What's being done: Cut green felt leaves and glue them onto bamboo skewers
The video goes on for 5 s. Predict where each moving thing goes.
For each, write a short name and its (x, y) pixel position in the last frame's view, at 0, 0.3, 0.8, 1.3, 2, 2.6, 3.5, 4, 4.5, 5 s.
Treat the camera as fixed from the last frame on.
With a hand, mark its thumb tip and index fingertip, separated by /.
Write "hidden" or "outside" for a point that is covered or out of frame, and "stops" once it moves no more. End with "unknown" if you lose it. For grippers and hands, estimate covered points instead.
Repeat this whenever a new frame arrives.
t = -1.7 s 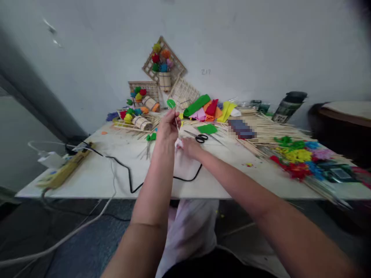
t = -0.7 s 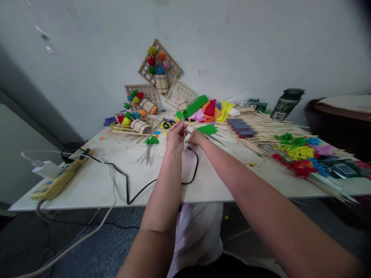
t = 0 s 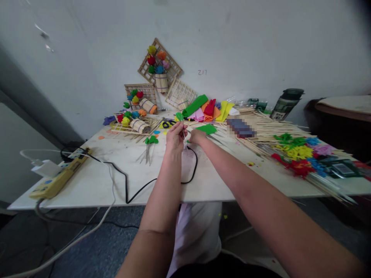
skewer with green felt leaf: (181, 120) (181, 121) (183, 121) (195, 124) (194, 125) (199, 128) (202, 130) (202, 130) (202, 126) (203, 126)
small green felt leaf: hidden hidden (195, 134) (198, 135) (198, 129) (205, 127) (204, 128) (203, 128) (203, 124) (204, 124)
left hand: (184, 123)/(181, 122) (184, 122)/(181, 122) (186, 123)/(184, 123) (198, 129)/(196, 129) (197, 129)/(195, 129) (200, 132)/(198, 131) (202, 135)/(201, 134) stops
right hand: (188, 141)/(191, 136) (189, 141)/(191, 137) (193, 132)/(198, 134) (197, 136)/(198, 129) (198, 129)/(199, 130) (206, 123)/(208, 123) (203, 125)/(203, 124) (205, 122)/(204, 123) (201, 127)/(202, 129) (201, 125)/(204, 131)

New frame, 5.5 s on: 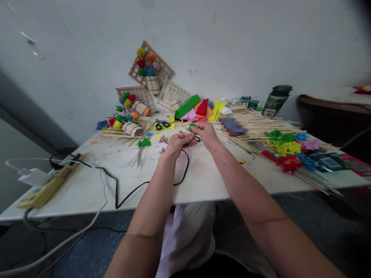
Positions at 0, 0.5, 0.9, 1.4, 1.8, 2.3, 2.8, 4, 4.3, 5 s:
skewer with green felt leaf: (192, 127) (184, 124) (177, 124) (177, 128) (174, 129) (176, 130) (179, 133) stops
left hand: (195, 137)/(193, 138) (187, 131)/(185, 130) (182, 128)/(179, 128) (176, 125)/(176, 129) (177, 126)/(171, 136) (180, 128)/(173, 137) (178, 127)/(175, 134) (184, 130)/(179, 137) (185, 130)/(179, 137) (179, 129)/(176, 136)
right hand: (190, 127)/(196, 133) (191, 125)/(193, 131) (180, 139)/(182, 139) (181, 141)/(184, 142) (182, 144)/(184, 145) stops

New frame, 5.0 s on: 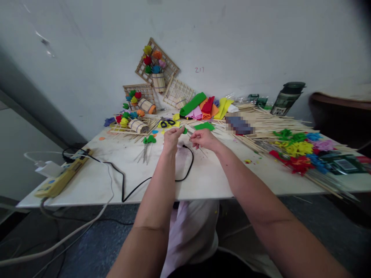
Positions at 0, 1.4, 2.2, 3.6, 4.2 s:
skewer with green felt leaf: (185, 130) (183, 130) (176, 126) (176, 127) (190, 132)
left hand: (185, 126)/(182, 133) (188, 128)/(187, 134) (181, 125)/(178, 133) (169, 121)/(172, 125) (189, 127)/(188, 130)

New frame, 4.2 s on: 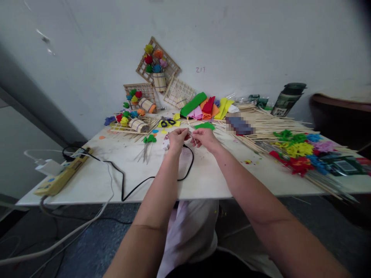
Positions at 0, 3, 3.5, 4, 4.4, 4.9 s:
skewer with green felt leaf: (191, 132) hidden hidden hidden hidden (200, 127)
bunch of green leaves on skewers: (150, 141) (149, 140) (149, 138) (148, 136) (147, 125) (188, 116)
left hand: (189, 127)/(188, 130) (149, 151)/(148, 147) (143, 149)/(144, 146) (147, 146)/(146, 144) (148, 138)/(147, 136) (190, 126)/(192, 126)
right hand: (190, 134)/(192, 136) (189, 138)/(190, 142) (189, 139)/(189, 143) (189, 140)/(189, 143) (189, 140)/(189, 143) (200, 125)/(201, 128)

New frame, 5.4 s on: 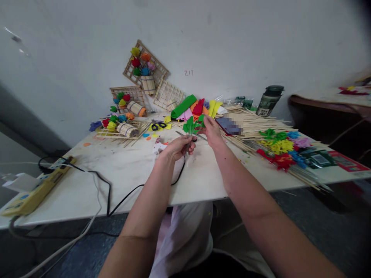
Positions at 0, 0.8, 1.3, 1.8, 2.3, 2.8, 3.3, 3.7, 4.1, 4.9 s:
skewer with green felt leaf: (200, 121) (198, 125) (195, 122) (201, 124) (200, 125) (201, 125) (202, 122) (216, 115) (198, 127) (194, 128)
bunch of green leaves on skewers: (190, 129) (192, 130) (189, 129) (193, 130) (192, 130) (186, 129) (166, 130) (152, 128) (183, 127) (189, 129)
left hand: (193, 138)/(196, 139) (197, 140)/(198, 142) (192, 136)/(195, 138) (194, 138)/(199, 142) (194, 137)/(198, 139) (190, 134)/(191, 137) (177, 130)/(181, 131) (164, 128)/(168, 128) (188, 134)/(189, 137) (192, 137)/(191, 141)
right hand: (204, 116)/(202, 115) (201, 120)/(200, 119) (199, 120)/(200, 123) (203, 119)/(205, 120) (203, 120)/(204, 121) (203, 119)/(205, 122) (204, 116)/(206, 119) (219, 109)/(219, 113) (200, 123)/(200, 123) (196, 125)/(199, 123)

